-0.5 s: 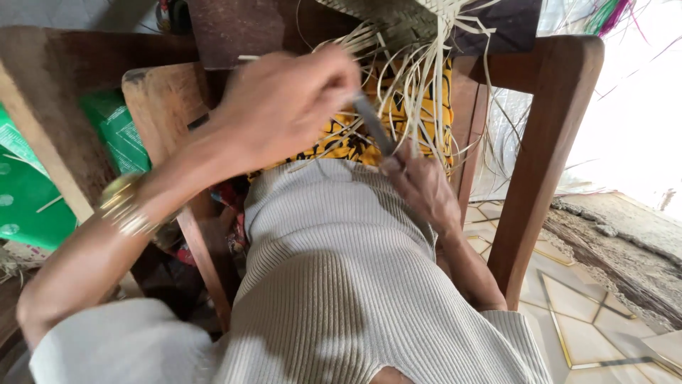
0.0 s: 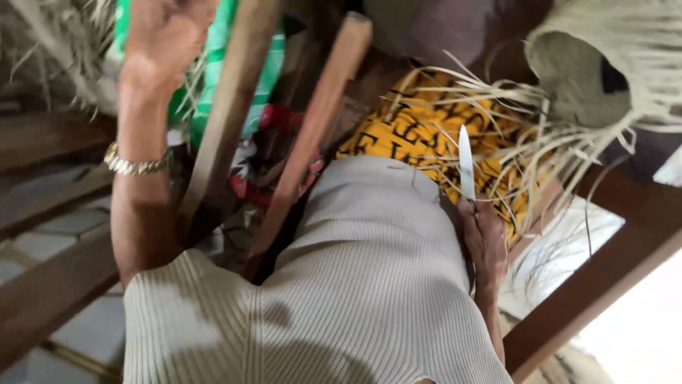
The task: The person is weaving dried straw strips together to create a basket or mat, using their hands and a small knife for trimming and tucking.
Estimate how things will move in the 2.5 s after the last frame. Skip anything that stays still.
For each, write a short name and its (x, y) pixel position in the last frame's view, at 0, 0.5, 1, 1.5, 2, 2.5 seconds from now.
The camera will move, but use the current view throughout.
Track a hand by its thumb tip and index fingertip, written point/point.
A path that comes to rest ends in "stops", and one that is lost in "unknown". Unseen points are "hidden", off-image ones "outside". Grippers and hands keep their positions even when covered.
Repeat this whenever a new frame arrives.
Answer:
small knife: (467, 179) (464, 169) (432, 163) (442, 151) (446, 143) (432, 138)
woven straw basket: (607, 62) (607, 62) (469, 15) (477, 24) (471, 28) (466, 33)
left hand: outside/(191, 14) outside (414, 57)/(434, 74) (430, 69)/(438, 73) (434, 80)/(439, 75) (455, 78)/(455, 70)
right hand: (463, 201)/(469, 214) (459, 199)/(463, 206) (427, 188)/(421, 193) (438, 177)/(430, 186) (441, 168)/(432, 171) (431, 160)/(418, 153)

